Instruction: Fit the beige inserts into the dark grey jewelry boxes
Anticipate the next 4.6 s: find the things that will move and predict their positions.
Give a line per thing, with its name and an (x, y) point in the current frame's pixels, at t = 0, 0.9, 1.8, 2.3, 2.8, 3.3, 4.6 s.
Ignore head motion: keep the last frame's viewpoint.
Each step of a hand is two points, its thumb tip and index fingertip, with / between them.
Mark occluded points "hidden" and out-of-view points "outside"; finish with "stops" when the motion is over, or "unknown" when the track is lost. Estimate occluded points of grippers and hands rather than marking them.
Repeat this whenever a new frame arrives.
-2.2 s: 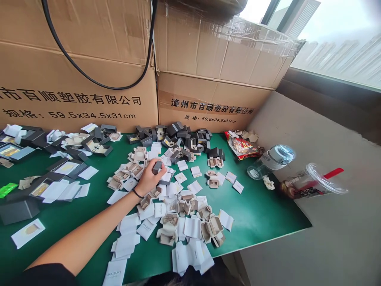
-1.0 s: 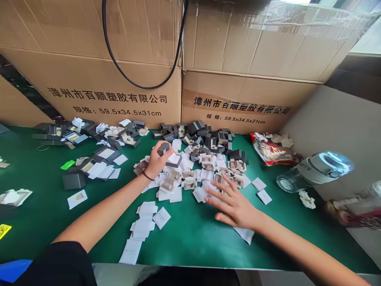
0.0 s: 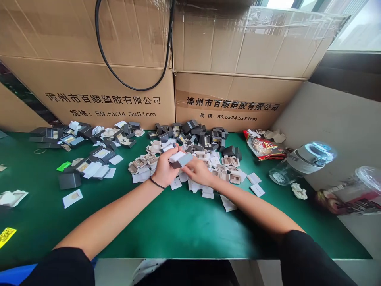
dark grey jewelry box: (180, 159) (200, 154) (204, 152) (205, 154) (204, 153) (205, 153) (209, 156)
pile of beige inserts and white cards: (190, 169) (184, 164) stops
left hand: (178, 149)/(180, 150) (202, 155)/(203, 149) (207, 157)/(208, 144) (207, 157)/(208, 147) (207, 156)/(207, 148) (207, 156)/(206, 147) (207, 163)/(213, 150)
right hand: (182, 167)/(179, 168) (201, 163)/(200, 154) (208, 159)/(209, 157) (207, 160)/(206, 162) stops

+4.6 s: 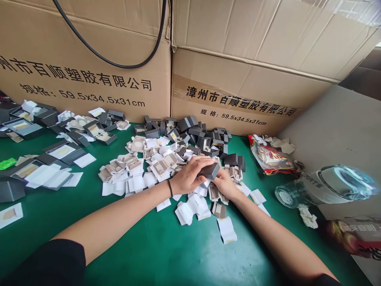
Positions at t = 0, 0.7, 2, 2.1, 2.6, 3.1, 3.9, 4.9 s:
dark grey jewelry box: (209, 170) (210, 167) (200, 167) (200, 167) (218, 175) (218, 175) (216, 171) (216, 141)
left hand: (206, 181)/(215, 163) (204, 170)/(205, 165) (201, 167)/(203, 165) (203, 169)/(205, 164) (210, 185)/(218, 173) (208, 183)/(218, 175) (207, 181)/(216, 172) (214, 152)/(214, 135)
right hand: (205, 174)/(203, 172) (210, 170)/(209, 164) (205, 171)/(205, 172) (206, 170)/(205, 170) (210, 173)/(212, 167) (210, 174)/(211, 176) (210, 173)/(208, 171) (209, 171)/(218, 153)

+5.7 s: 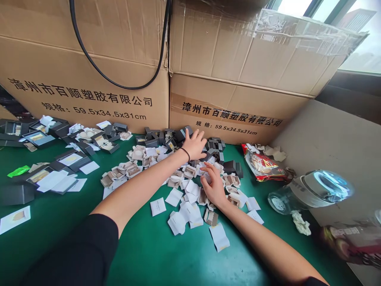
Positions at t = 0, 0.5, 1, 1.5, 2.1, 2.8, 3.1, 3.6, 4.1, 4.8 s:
pile of dark grey jewelry boxes: (183, 141) (177, 141) (144, 140) (139, 140) (139, 140) (139, 140) (139, 140) (135, 139) stops
left hand: (206, 155)/(207, 145) (198, 154)/(205, 149) (163, 146)/(168, 136) (166, 153)/(166, 143) (172, 148)/(173, 144) (172, 145)/(179, 146) (177, 158)/(185, 157) (141, 123)/(143, 117) (162, 155)/(163, 155) (170, 160)/(172, 157)
right hand: (204, 177)/(200, 172) (205, 178)/(199, 174) (204, 179)/(198, 175) (203, 179)/(197, 177) (202, 178)/(196, 178) (190, 178)/(187, 169) (175, 174)/(173, 171) (189, 177)/(190, 165) (193, 179)/(189, 172) (193, 178)/(188, 173)

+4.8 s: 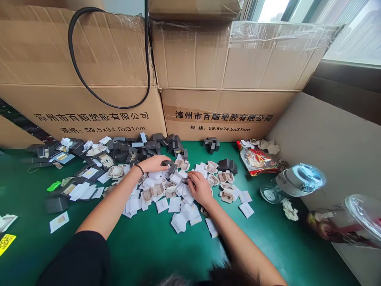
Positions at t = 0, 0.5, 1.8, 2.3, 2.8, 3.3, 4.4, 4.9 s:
dark grey jewelry box: (168, 166) (154, 150) (154, 186) (113, 204) (138, 198) (152, 169) (165, 173) (165, 174)
pile of beige inserts and white cards: (176, 189) (176, 189) (176, 189) (174, 187) (175, 192) (171, 204) stops
left hand: (169, 166)/(171, 162) (157, 161)/(154, 158) (154, 180)/(160, 171) (109, 192)/(118, 188) (141, 187)/(149, 187) (149, 157)/(156, 161) (159, 164)/(169, 168) (161, 168)/(167, 167)
right hand: (190, 180)/(185, 176) (190, 180)/(185, 176) (155, 198)/(159, 183) (222, 187)/(218, 184) (198, 198)/(196, 187) (170, 163)/(170, 165) (172, 172)/(167, 173) (170, 174)/(166, 176)

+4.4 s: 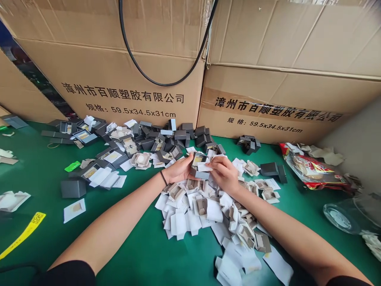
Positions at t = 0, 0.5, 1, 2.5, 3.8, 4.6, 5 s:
left hand: (194, 154)/(205, 161) (198, 160)/(203, 160) (197, 158)/(201, 154) (201, 162)/(206, 158) (201, 167)/(203, 160) (202, 162)/(204, 159) (201, 162)/(204, 160)
right hand: (213, 166)/(208, 166) (208, 168)/(203, 170) (206, 170)/(200, 168) (209, 166)/(209, 169) (202, 175)/(201, 176) (203, 173)/(200, 168) (201, 171)/(198, 165)

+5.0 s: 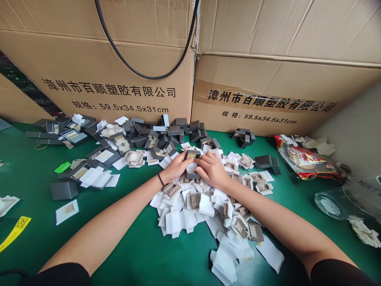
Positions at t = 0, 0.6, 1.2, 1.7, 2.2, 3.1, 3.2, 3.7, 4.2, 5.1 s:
dark grey jewelry box: (192, 163) (187, 159) (189, 161) (188, 163) (190, 163) (196, 166) (194, 167) (197, 164) stops
small white card: (192, 167) (200, 151) (199, 150) (200, 155) (202, 155) (202, 158) (200, 159) (203, 156) (203, 158) (199, 159)
right hand: (195, 167)/(192, 161) (203, 158)/(198, 151) (205, 156)/(200, 153) (207, 156)/(202, 157) (206, 155)/(205, 152) (207, 162)/(202, 156) (208, 163)/(203, 156) (210, 157)/(202, 150) (209, 159)/(204, 156) (205, 161)/(202, 164)

